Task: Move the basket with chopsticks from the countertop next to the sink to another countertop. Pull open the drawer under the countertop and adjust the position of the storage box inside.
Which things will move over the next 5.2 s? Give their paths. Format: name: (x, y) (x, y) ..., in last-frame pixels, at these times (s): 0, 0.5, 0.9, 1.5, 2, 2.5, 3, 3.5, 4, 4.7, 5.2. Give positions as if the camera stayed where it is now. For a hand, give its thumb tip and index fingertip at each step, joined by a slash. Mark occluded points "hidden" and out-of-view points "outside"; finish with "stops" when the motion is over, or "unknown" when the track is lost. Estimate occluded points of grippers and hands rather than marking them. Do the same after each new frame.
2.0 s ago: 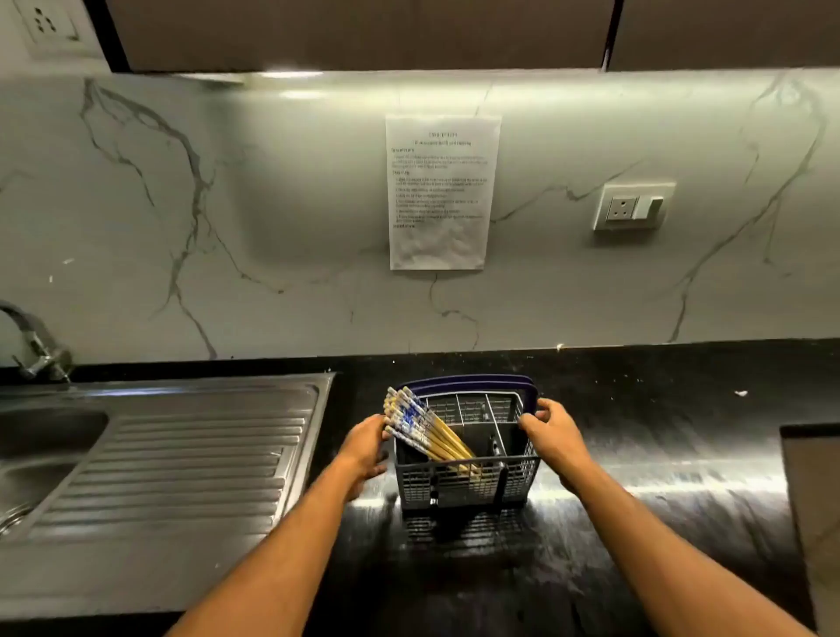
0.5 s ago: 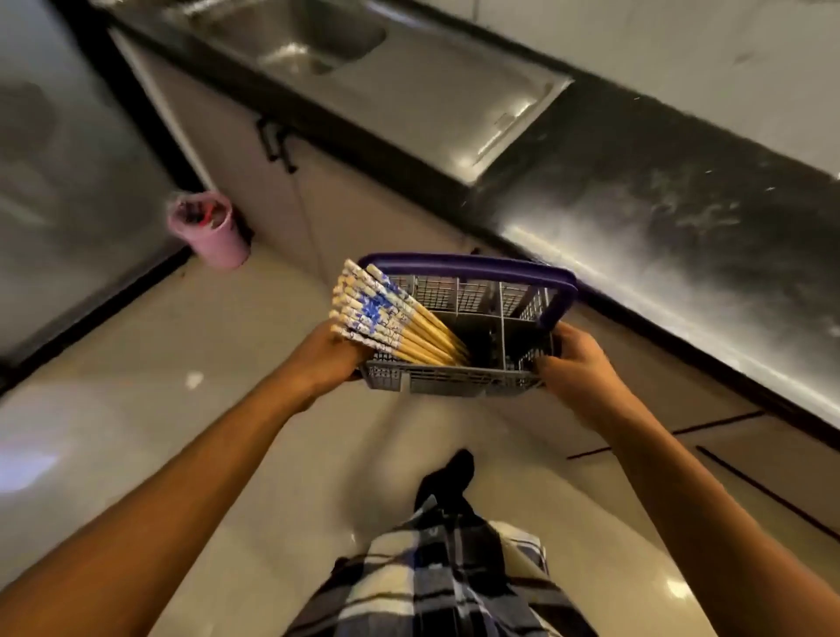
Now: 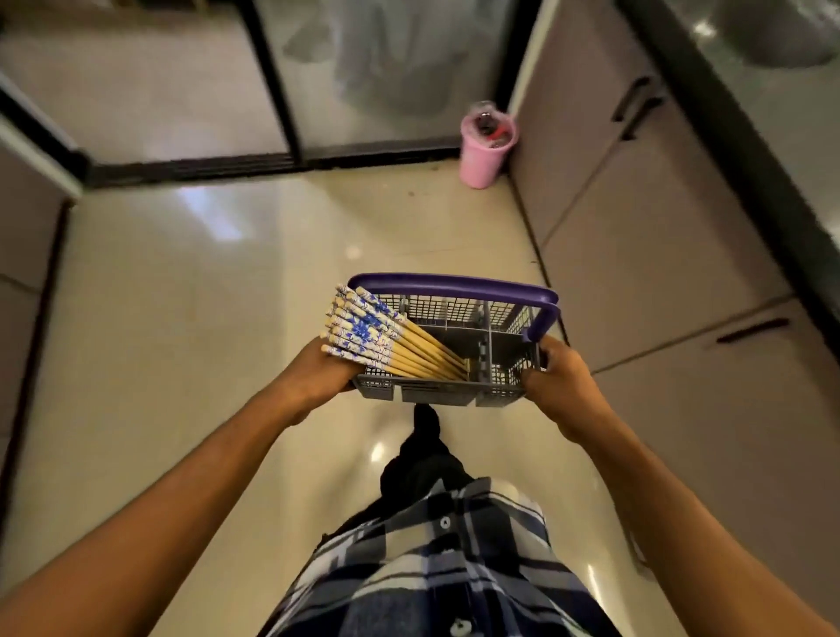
grey cutlery basket with purple handle: (449, 348) (201, 327) outside outside outside outside outside outside stops
bunch of blue-patterned wooden chopsticks: (388, 339) (110, 355) outside outside outside outside outside outside stops
left hand: (377, 347)/(391, 341) (126, 376)/(121, 360) outside outside outside outside outside outside outside outside outside
right hand: (508, 371)/(506, 341) (261, 301)/(247, 273) (28, 299)/outside outside outside outside outside outside outside outside outside

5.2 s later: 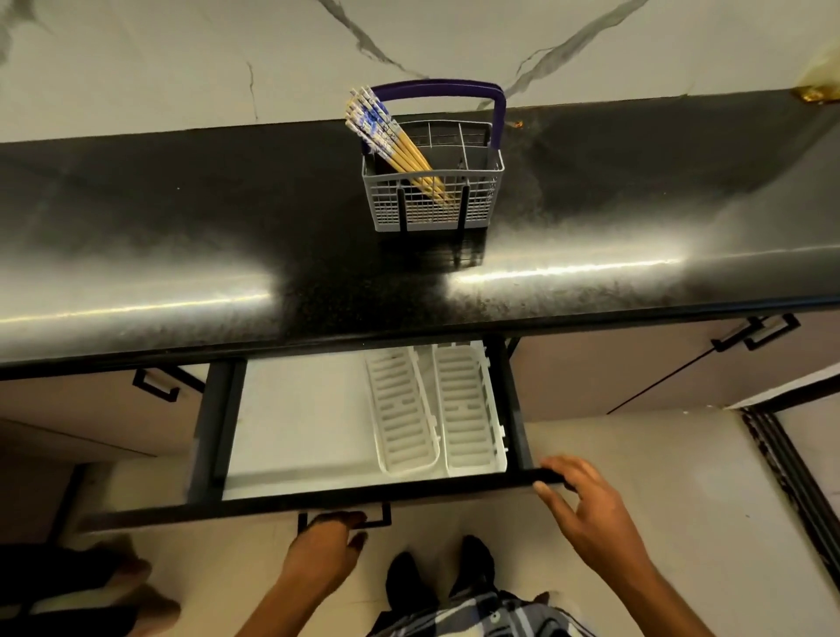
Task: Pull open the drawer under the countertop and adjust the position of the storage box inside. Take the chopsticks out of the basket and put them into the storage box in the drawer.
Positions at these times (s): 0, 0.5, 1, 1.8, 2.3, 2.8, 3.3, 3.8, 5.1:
white hinged plastic storage box: (436, 408) (436, 408) (443, 471) (437, 472) (428, 437) stops
pair of blue-patterned wooden chopsticks: hidden hidden hidden hidden hidden hidden (332, 30) outside (391, 220)
left hand: (371, 538)/(372, 511) (366, 457)/(349, 440) (388, 513)/(381, 451) (382, 390)/(379, 372) (366, 141)/(361, 153) (356, 121)/(361, 132) outside outside (460, 188)/(472, 171)
right hand: (537, 487)/(537, 465) (543, 531)/(548, 533) (502, 506)/(498, 475) (487, 408)/(485, 388) (418, 230)/(415, 222) (471, 292)/(466, 285) (461, 245)/(456, 238) (415, 58)/(401, 48) (455, 283)/(446, 287)

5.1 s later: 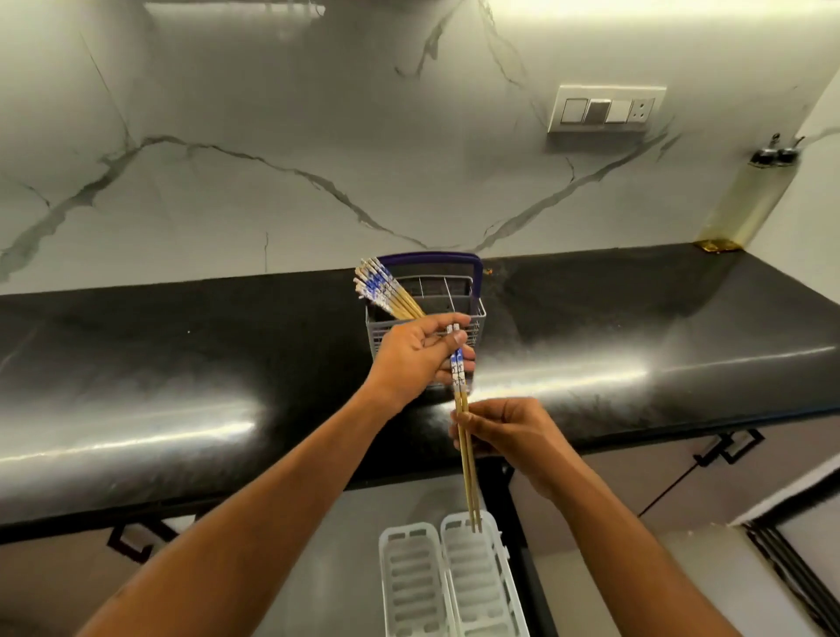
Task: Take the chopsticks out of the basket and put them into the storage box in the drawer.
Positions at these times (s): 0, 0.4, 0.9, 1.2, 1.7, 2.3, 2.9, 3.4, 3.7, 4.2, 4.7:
pair of blue-patterned wooden chopsticks: (465, 427) (476, 578) (468, 628) stops
pair of blue-patterned wooden chopsticks: hidden hidden hidden hidden hidden hidden hidden hidden hidden (386, 253) (422, 217)
left hand: (461, 343)/(469, 329) (444, 472)/(433, 456) (384, 495)/(388, 501) (373, 501)/(378, 510) (373, 498)/(378, 507) (370, 497)/(376, 505) (374, 418)/(380, 419) (371, 291)/(366, 299) (369, 284)/(364, 290) (346, 186)/(349, 190) (403, 122)/(405, 130)
right hand: (461, 423)/(453, 425) (471, 567)/(467, 574) (465, 612)/(465, 619) (472, 604)/(467, 606) (473, 608)/(470, 612) (473, 610)/(470, 616) (456, 475)/(473, 510) (430, 360)/(434, 382) (457, 363)/(462, 389) (451, 320)/(449, 335) (425, 225)/(411, 221)

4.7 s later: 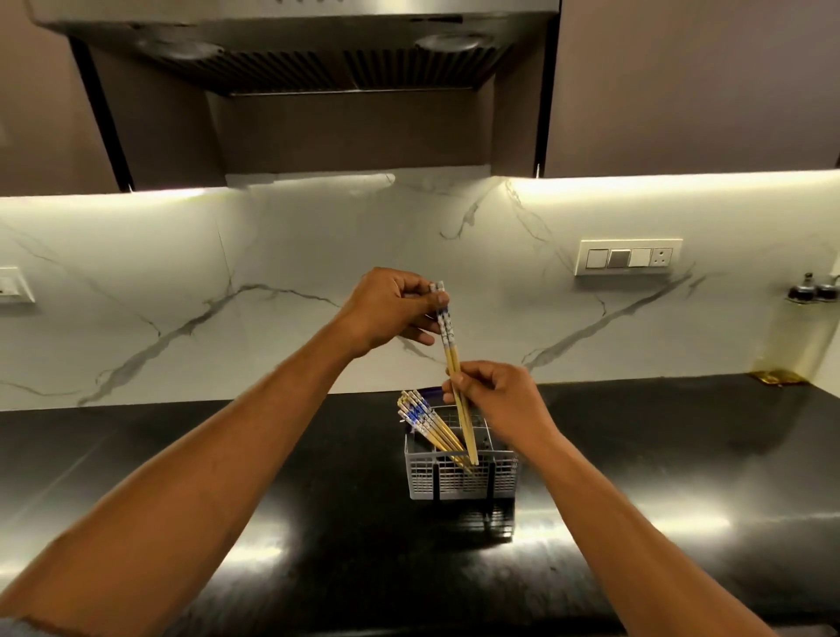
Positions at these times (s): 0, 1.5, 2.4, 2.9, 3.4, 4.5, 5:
pair of blue-patterned wooden chopsticks: (455, 372) (478, 599) outside outside outside outside outside
left hand: (441, 301)/(442, 304) (484, 496)/(487, 477) outside outside outside (406, 438)/(407, 441) (406, 409)/(396, 393)
right hand: (458, 378)/(446, 374) (493, 586)/(483, 589) outside outside outside (484, 559)/(480, 564) (489, 459)/(485, 458)

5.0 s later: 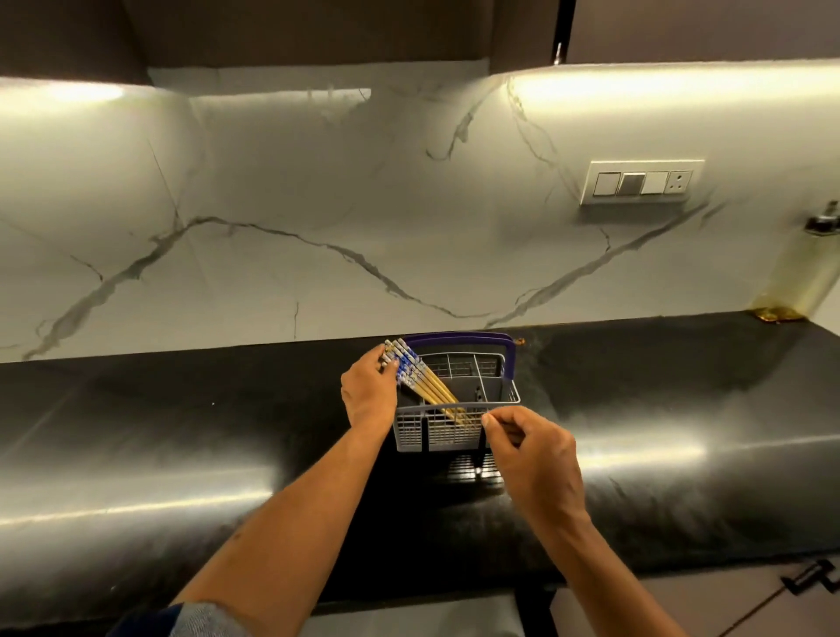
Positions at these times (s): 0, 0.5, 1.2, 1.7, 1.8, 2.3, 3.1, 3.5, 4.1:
pair of blue-patterned wooden chopsticks: hidden hidden (490, 300) (504, 390) (505, 455) outside outside stops
left hand: (391, 360)/(379, 342) (387, 342)/(382, 335) (454, 179)/(462, 167) (483, 264)/(489, 248) (490, 320)/(494, 307) (454, 557)/(454, 539) outside outside outside
right hand: (488, 420)/(484, 418) (495, 422)/(490, 423) (480, 325)/(473, 315) (490, 387)/(483, 390) (494, 433)/(488, 436) outside outside outside outside

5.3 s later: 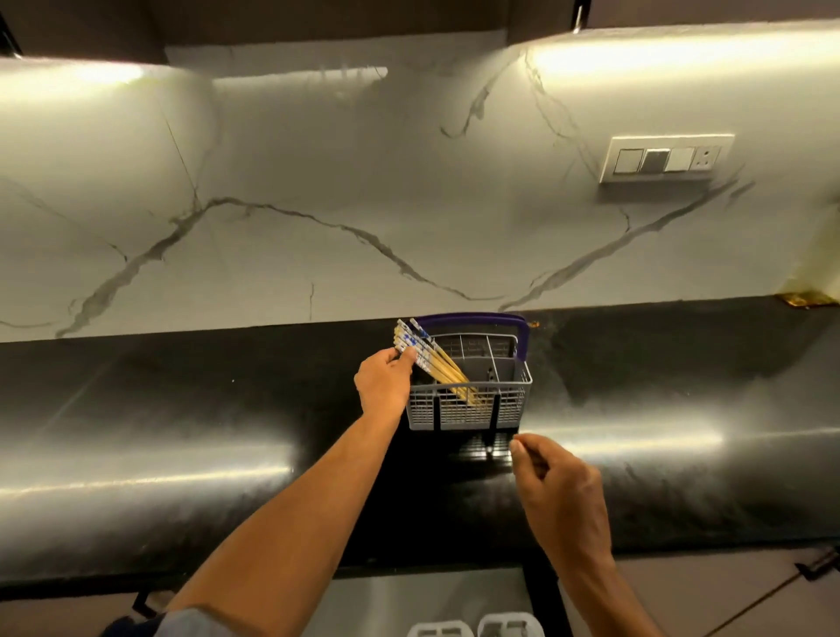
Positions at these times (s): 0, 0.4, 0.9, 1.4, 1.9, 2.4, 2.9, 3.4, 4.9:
pair of blue-patterned wooden chopsticks: hidden hidden (415, 289) (455, 276) (492, 356) (528, 587) outside outside outside
left hand: (409, 345)/(410, 352) (393, 336)/(395, 340) (372, 200)/(376, 199) (428, 154)/(440, 145) (484, 230)/(492, 216) (451, 418)/(446, 387) (397, 561)/(401, 541) (370, 584)/(377, 567) (354, 603)/(363, 589)
right hand: (513, 446)/(509, 439) (511, 449)/(507, 438) (472, 350)/(471, 338) (443, 257)/(441, 257) (484, 325)/(479, 329) (523, 571)/(515, 577) outside outside outside

